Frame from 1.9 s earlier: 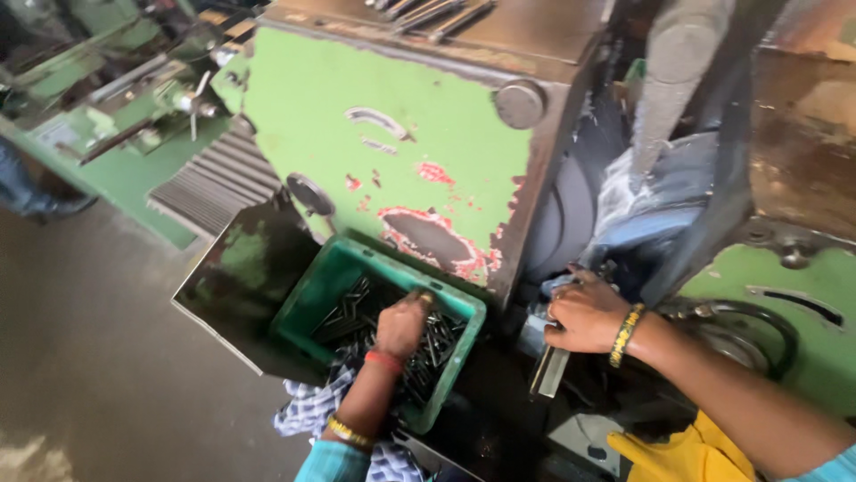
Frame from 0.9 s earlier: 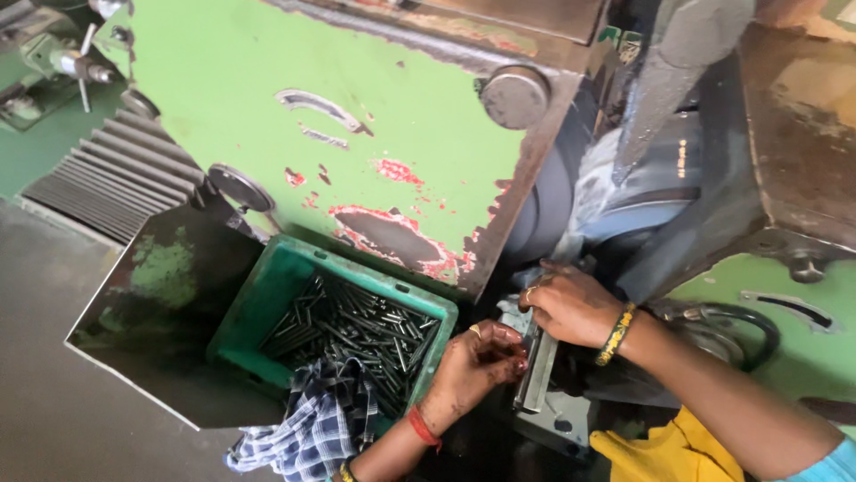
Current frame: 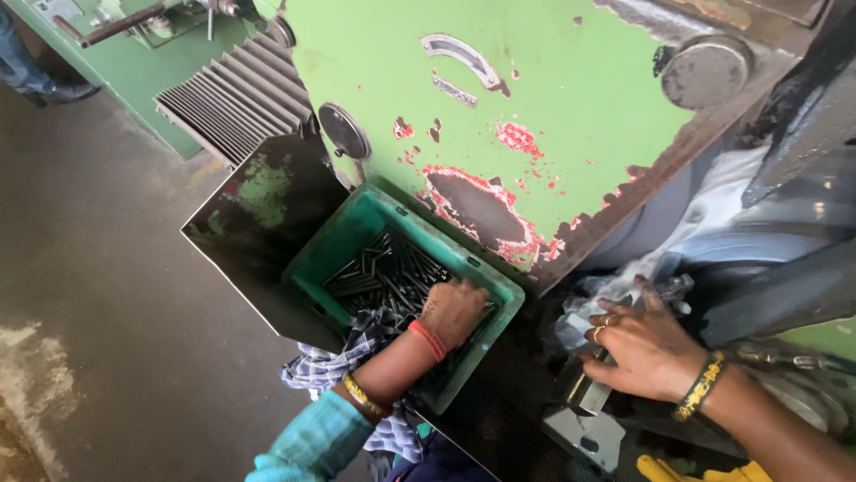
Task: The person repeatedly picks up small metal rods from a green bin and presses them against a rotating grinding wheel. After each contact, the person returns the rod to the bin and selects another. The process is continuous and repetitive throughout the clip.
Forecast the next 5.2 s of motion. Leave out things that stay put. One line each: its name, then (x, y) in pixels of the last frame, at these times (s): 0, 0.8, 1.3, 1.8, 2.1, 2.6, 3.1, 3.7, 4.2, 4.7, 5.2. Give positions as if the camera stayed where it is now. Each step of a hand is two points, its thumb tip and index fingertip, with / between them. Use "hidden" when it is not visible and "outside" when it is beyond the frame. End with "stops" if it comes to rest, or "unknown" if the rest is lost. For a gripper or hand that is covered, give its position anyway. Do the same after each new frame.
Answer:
small metal rod: hidden (453, 289) (568, 357) (587, 376) (577, 377) hidden hidden hidden hidden hidden hidden
small metal rod: hidden hidden hidden hidden hidden hidden hidden (542, 360) (582, 370) (586, 370) hidden
left hand: (473, 305)/(479, 302) (465, 290)/(467, 277) (546, 372)/(555, 354) (569, 389)/(581, 362) (551, 363)/(562, 335) (452, 293)/(451, 297) (459, 295)/(468, 288) (536, 327)/(542, 306) (582, 353)/(585, 345) (560, 349)/(573, 325) (441, 313)/(450, 309)
right hand: (586, 366)/(599, 336) (597, 339)/(604, 322) (603, 328)/(595, 316) (597, 332)/(589, 310) (579, 379)/(592, 346) (589, 360)/(602, 336) (588, 345)/(605, 328) (597, 330)/(598, 323) (608, 315)/(600, 310) (587, 382)/(598, 341) (588, 359)/(603, 331)

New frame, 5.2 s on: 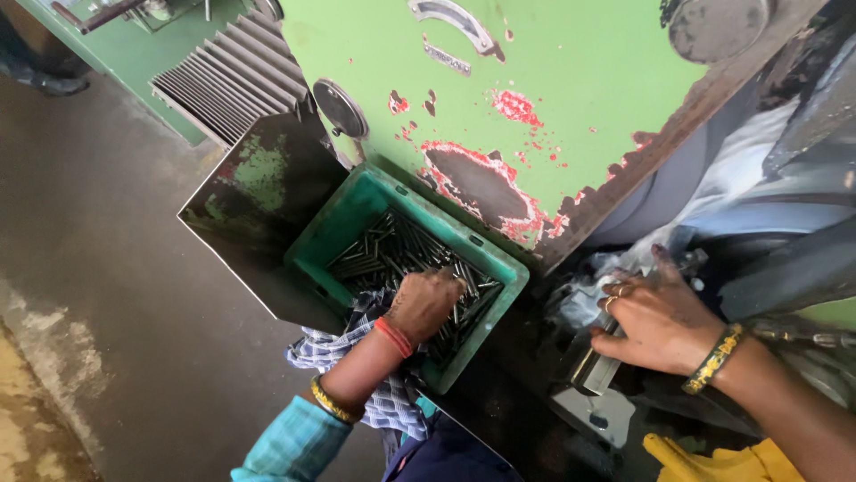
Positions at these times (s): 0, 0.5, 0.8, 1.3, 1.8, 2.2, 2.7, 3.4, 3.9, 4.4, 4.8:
small metal rod: hidden hidden hidden (547, 306) (582, 333) (606, 342) hidden hidden hidden hidden hidden
small metal rod: hidden hidden hidden hidden hidden hidden hidden hidden (553, 310) (607, 348) (608, 345)
left hand: (449, 293)/(458, 289) (447, 302)/(444, 311) (455, 295)/(453, 299) (528, 324)/(523, 308) (573, 355)/(560, 342) (586, 371)/(585, 338) (496, 299)/(514, 279) (440, 307)/(442, 306) (533, 320)/(541, 302) (592, 374)/(607, 341) (589, 374)/(595, 343)
right hand: (598, 338)/(615, 309) (604, 324)/(619, 297) (606, 314)/(621, 291) (616, 301)/(623, 295) (629, 289)/(617, 280) (628, 287)/(614, 276) (595, 352)/(610, 314) (609, 324)/(618, 296) (620, 305)/(627, 297) (629, 293)/(628, 287) (633, 284)/(626, 279)

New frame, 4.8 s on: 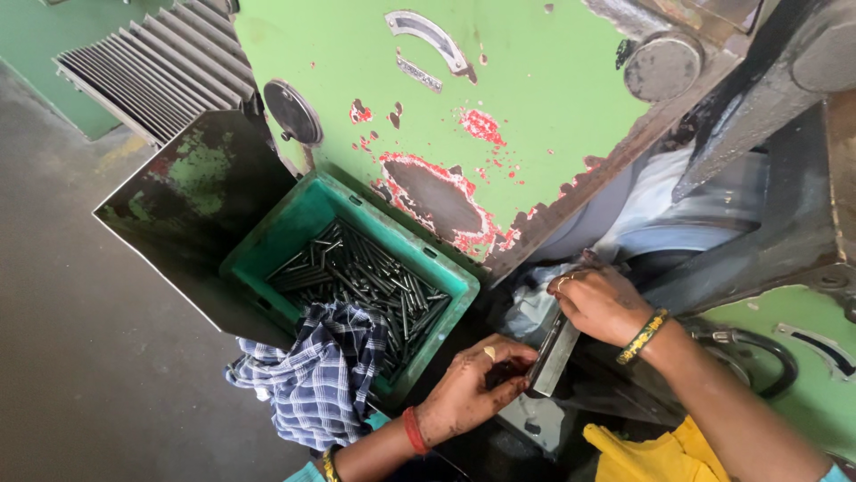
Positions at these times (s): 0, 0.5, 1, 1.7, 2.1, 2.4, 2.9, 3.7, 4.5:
small metal rod: hidden hidden hidden (406, 284) (528, 371) (539, 369) (541, 363) hidden hidden
left hand: (526, 383)/(532, 353) (516, 357)/(528, 318) (394, 315)/(394, 314) (420, 291)/(421, 282) (522, 342)/(530, 308) (542, 356)/(537, 328) (524, 343)/(540, 311) (359, 323)/(371, 285) (381, 276)/(352, 251)
right hand: (561, 299)/(555, 294) (538, 360)/(544, 322) (542, 342)/(547, 313) (549, 326)/(553, 318) (555, 313)/(550, 305) (560, 312)/(551, 303) (538, 374)/(541, 325) (543, 344)/(544, 305) (548, 324)/(552, 300)

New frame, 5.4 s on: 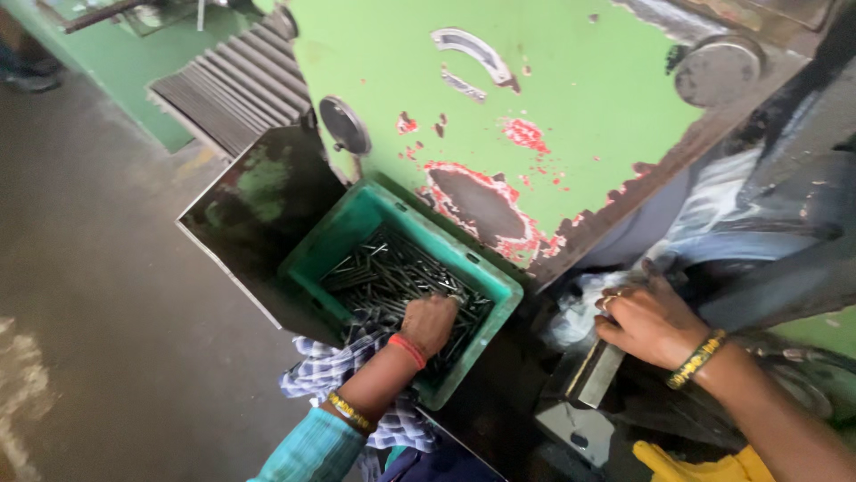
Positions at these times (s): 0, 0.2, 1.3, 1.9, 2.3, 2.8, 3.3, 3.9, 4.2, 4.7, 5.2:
small metal rod: hidden hidden hidden hidden hidden (465, 292) (584, 363) (584, 371) hidden hidden hidden
left hand: (448, 312)/(451, 312) (446, 326)/(449, 326) (580, 364)/(592, 350) (455, 295)/(451, 292) (465, 308)/(459, 294) (469, 292)/(460, 286) (578, 365)/(577, 357) (553, 325)/(562, 292) (456, 273)/(458, 265) (444, 307)/(445, 305) (457, 299)/(456, 287)
right hand: (601, 328)/(610, 318) (603, 331)/(612, 321) (594, 349)/(588, 309) (593, 356)/(600, 316) (595, 341)/(604, 308) (599, 331)/(603, 318) (608, 317)/(600, 308) (580, 380)/(592, 339) (569, 377)/(590, 332) (594, 341)/(604, 321) (597, 327)/(606, 322)

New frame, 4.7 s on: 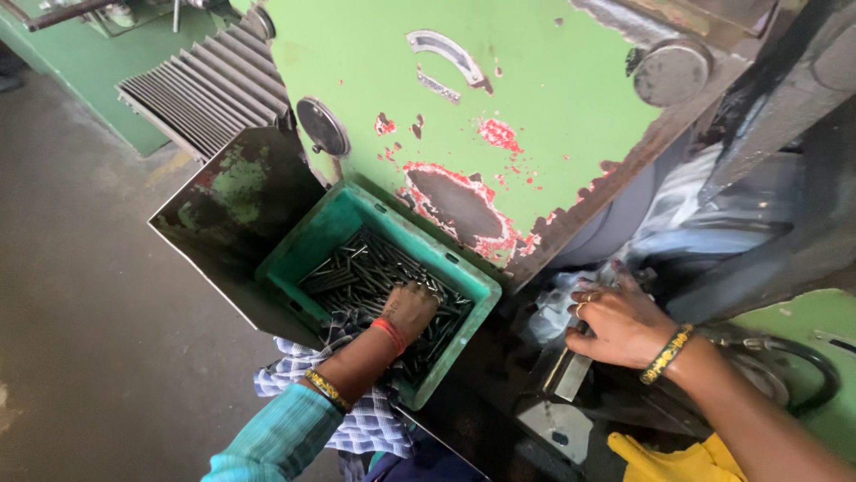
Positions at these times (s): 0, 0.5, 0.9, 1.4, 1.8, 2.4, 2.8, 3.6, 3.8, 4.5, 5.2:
small metal rod: hidden (429, 291) (539, 360) (563, 357) (566, 363) hidden hidden hidden hidden hidden hidden
left hand: (426, 310)/(426, 308) (437, 302)/(437, 290) (535, 339)/(539, 332) (557, 353)/(563, 334) (529, 318)/(540, 295) (462, 312)/(459, 312) (449, 283)/(448, 279) (524, 320)/(520, 307) (535, 341)/(535, 312) (444, 291)/(452, 275) (421, 307)/(419, 305)
right hand: (571, 340)/(581, 321) (574, 326)/(583, 321) (581, 313)/(574, 304) (590, 304)/(575, 294) (561, 364)/(559, 324) (578, 344)/(582, 308) (568, 325)/(577, 307) (566, 282)/(559, 279) (565, 275)/(557, 274) (559, 334)/(573, 308) (562, 327)/(576, 303)

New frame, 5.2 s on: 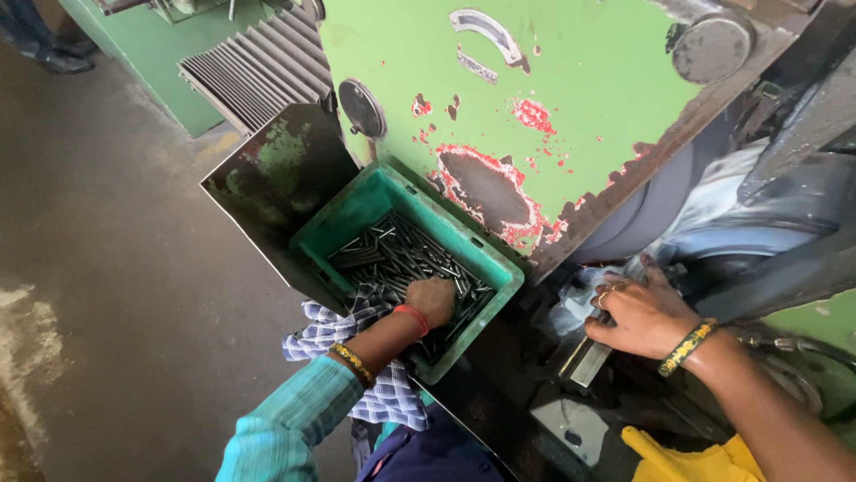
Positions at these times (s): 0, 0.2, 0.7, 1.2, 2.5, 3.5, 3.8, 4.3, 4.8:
small metal rod: hidden hidden (551, 342) (584, 346) hidden hidden hidden hidden hidden
small metal rod: hidden hidden hidden hidden hidden (469, 300) (559, 352) (582, 368) hidden
left hand: (447, 299)/(445, 297) (460, 290)/(450, 285) (554, 314)/(563, 296) (581, 337)/(582, 322) (464, 285)/(455, 274) (476, 310)/(472, 300) (537, 360)/(536, 348) (554, 383)/(576, 369) (524, 315)/(546, 291)
right hand: (589, 329)/(605, 306) (592, 321)/(603, 301) (599, 309)/(595, 297) (611, 299)/(598, 292) (590, 321)/(602, 301) (596, 334)/(616, 335) (600, 310)/(623, 322) (579, 372)/(587, 321) (589, 370)/(610, 321)

